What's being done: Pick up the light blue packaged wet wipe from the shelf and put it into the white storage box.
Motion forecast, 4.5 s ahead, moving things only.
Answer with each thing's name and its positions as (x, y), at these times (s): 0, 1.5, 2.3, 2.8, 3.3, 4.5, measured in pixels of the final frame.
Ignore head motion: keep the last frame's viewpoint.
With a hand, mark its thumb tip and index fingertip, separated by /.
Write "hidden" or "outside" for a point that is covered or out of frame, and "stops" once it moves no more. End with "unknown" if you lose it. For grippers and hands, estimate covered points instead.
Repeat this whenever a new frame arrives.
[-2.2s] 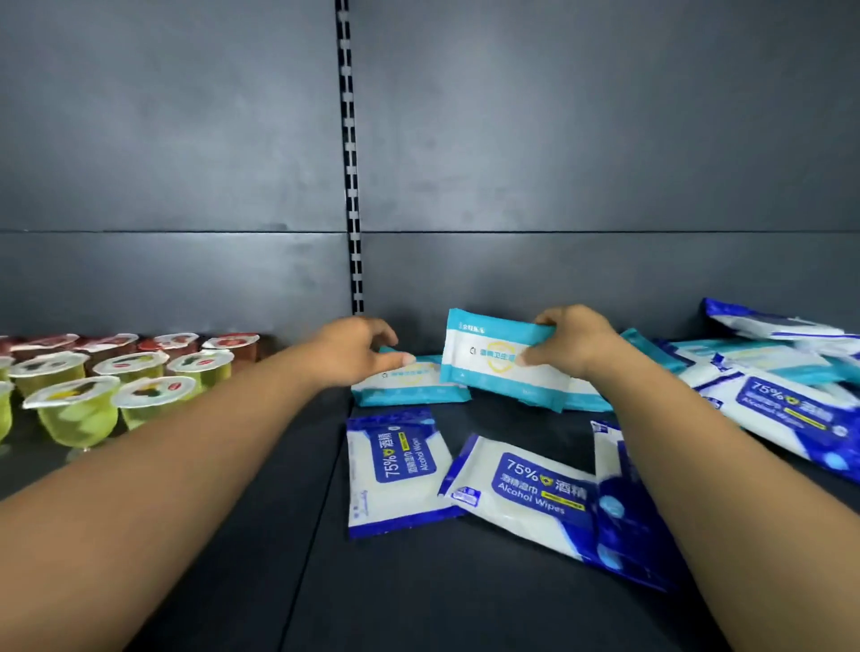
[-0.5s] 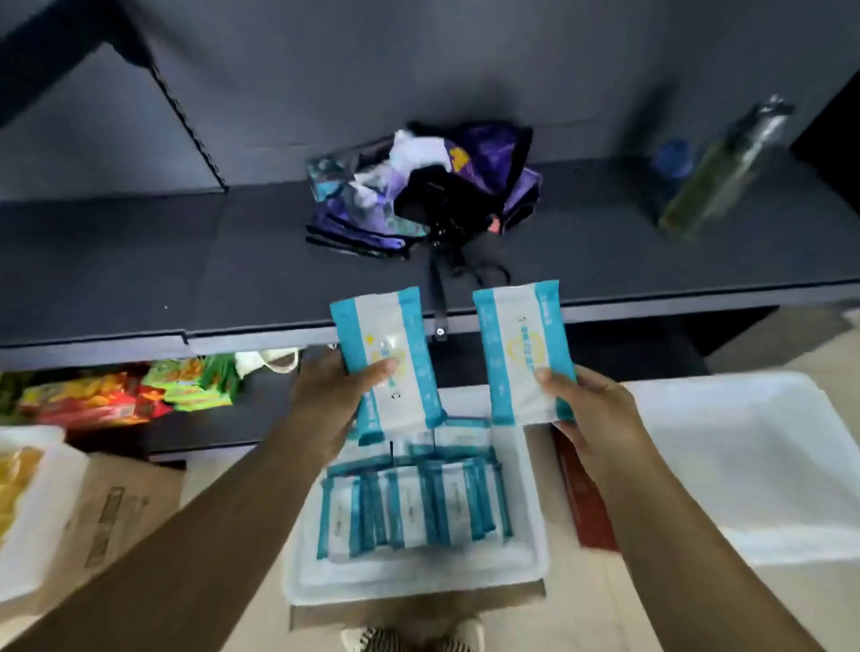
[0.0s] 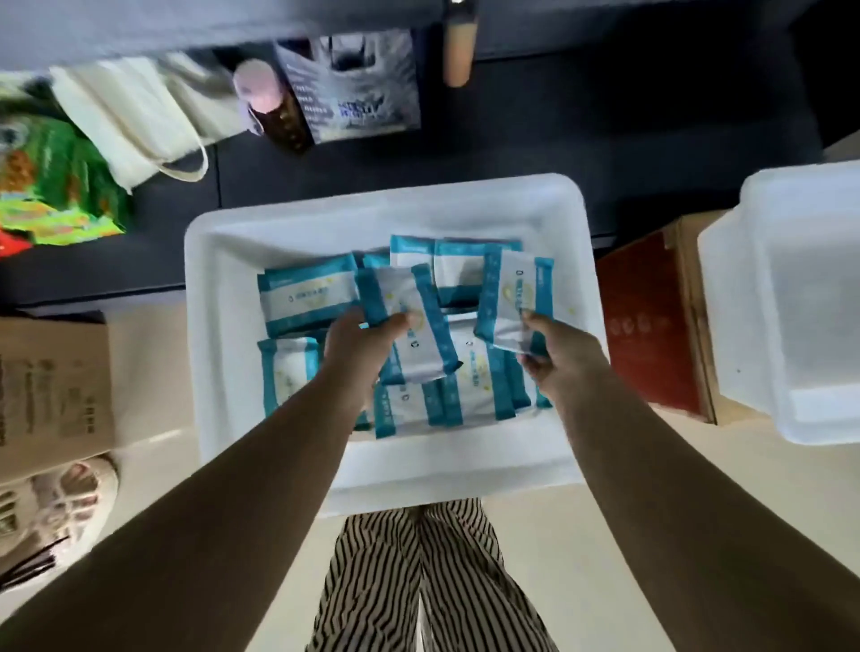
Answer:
light blue wet wipe pack: (513, 302) (465, 368) stops
light blue wet wipe pack: (407, 323) (358, 401) stops

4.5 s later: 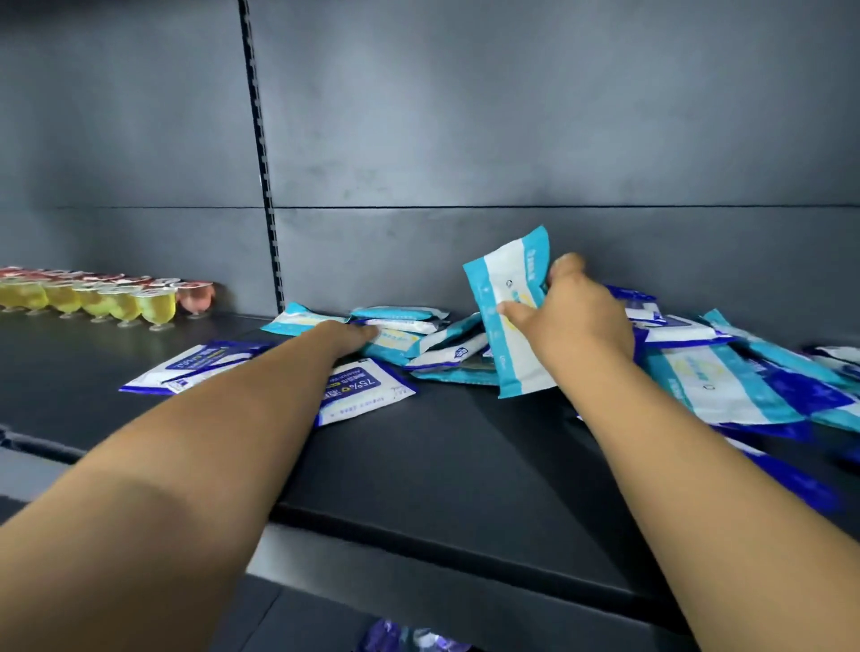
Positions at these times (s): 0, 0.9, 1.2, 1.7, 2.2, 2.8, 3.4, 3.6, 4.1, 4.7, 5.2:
light blue wet wipe pack: (515, 312) (416, 422) outside outside outside outside stops
light blue wet wipe pack: (390, 344) (200, 479) outside outside outside outside stops
light blue wet wipe pack: (712, 382) (712, 382) (712, 382) (712, 382) (712, 382) (712, 382) (712, 382) (712, 382) (712, 382) (772, 376) (783, 360)
light blue wet wipe pack: (457, 375) (457, 375) (457, 375) (457, 375) (457, 375) (457, 375) (457, 375) (457, 375) (457, 375) (457, 375) (500, 397)
dark blue alcohol wipes pack: (556, 351) (556, 351) (556, 351) (556, 351) (556, 351) (556, 351) (556, 351) (556, 351) (556, 351) (556, 351) (586, 396)
left hand: (378, 324)/(342, 330) (202, 401)/(230, 398) outside outside outside outside outside outside (613, 489)/(569, 472) (537, 413)/(498, 413) (535, 408)/(507, 378)
right hand: (504, 295)/(551, 277) (401, 376)/(397, 390) outside outside outside outside outside outside (806, 397)/(833, 427) (750, 389)/(791, 383) (757, 364)/(783, 361)

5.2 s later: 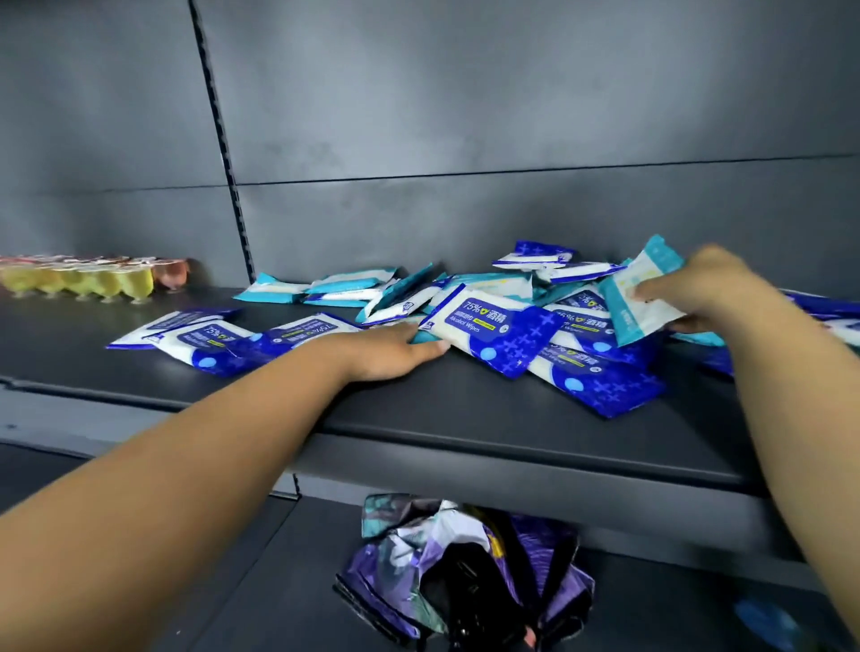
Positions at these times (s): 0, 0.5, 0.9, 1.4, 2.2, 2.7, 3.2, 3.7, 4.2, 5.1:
light blue wet wipe pack: (645, 290) (675, 239) (497, 337) (371, 402) outside outside stops
light blue wet wipe pack: (427, 336) (422, 356) (384, 349) (207, 424) outside outside stops
dark blue alcohol wipes pack: (490, 328) (525, 391) (490, 357) stops
left hand: (452, 341)/(438, 322) (424, 387)/(404, 337) (401, 362)/(345, 345) (224, 441)/(208, 419) outside outside outside (260, 467)/(281, 430) (686, 448)/(674, 438) outside/(844, 424)
right hand: (630, 295)/(649, 292) (652, 229)/(672, 230) (482, 327)/(489, 327) (393, 394)/(398, 388) outside outside outside (318, 454)/(310, 511) outside outside

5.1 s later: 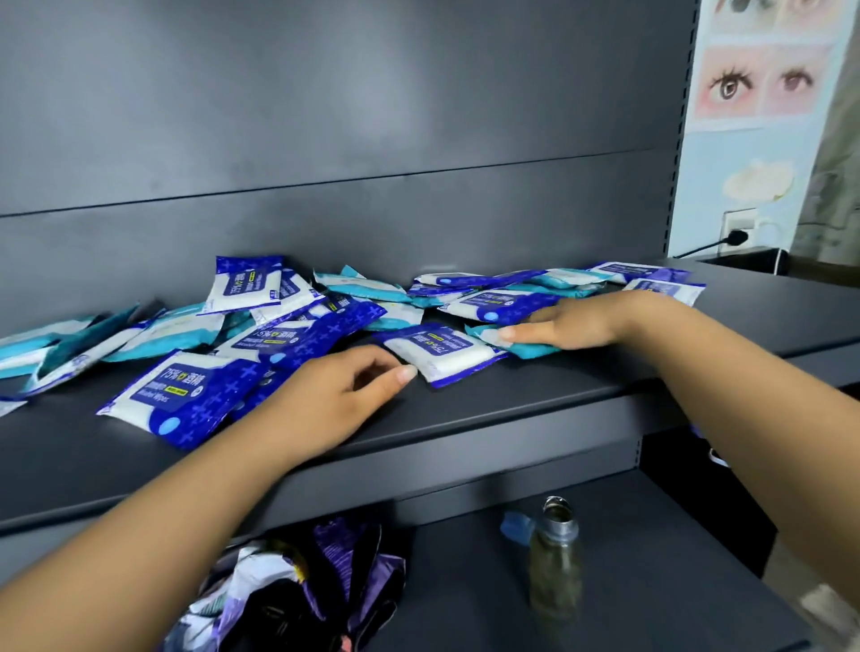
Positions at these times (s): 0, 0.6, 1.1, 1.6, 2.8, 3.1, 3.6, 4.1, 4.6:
light blue wet wipe pack: (517, 340) (557, 355) (472, 264) (472, 252) outside outside outside outside outside
light blue wet wipe pack: (360, 285) (360, 285) (360, 285) (364, 291) outside outside outside outside outside
left hand: (415, 369)/(414, 380) (412, 368)/(413, 378) (384, 263)/(361, 271) (390, 294)/(354, 271) outside outside outside outside outside
right hand: (492, 322)/(500, 319) (519, 353)/(563, 331) (468, 256)/(468, 269) (472, 249)/(477, 254) outside outside outside outside outside

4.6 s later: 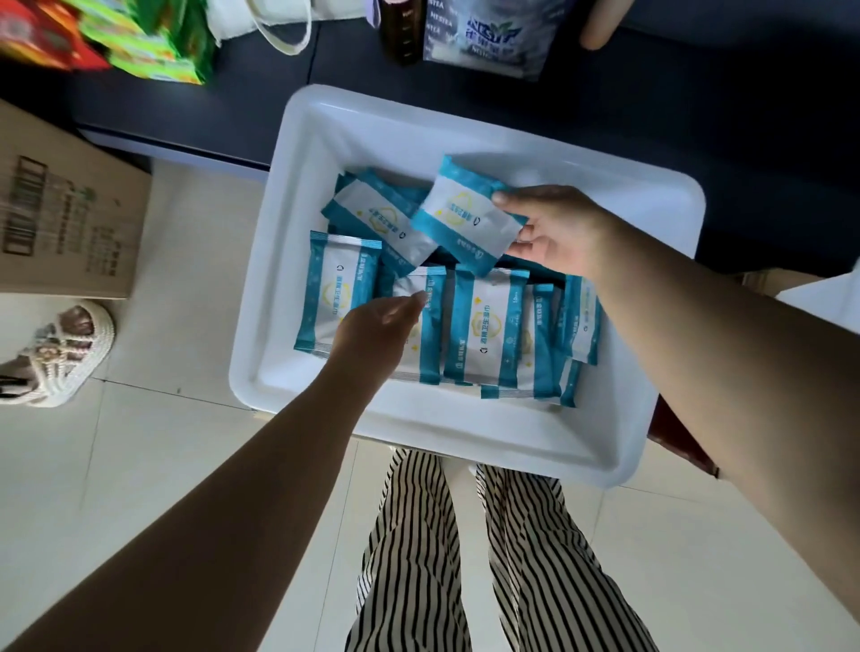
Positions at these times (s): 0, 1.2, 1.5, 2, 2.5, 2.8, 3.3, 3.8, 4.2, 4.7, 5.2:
light blue wet wipe pack: hidden hidden hidden hidden hidden hidden hidden hidden hidden outside (332, 281)

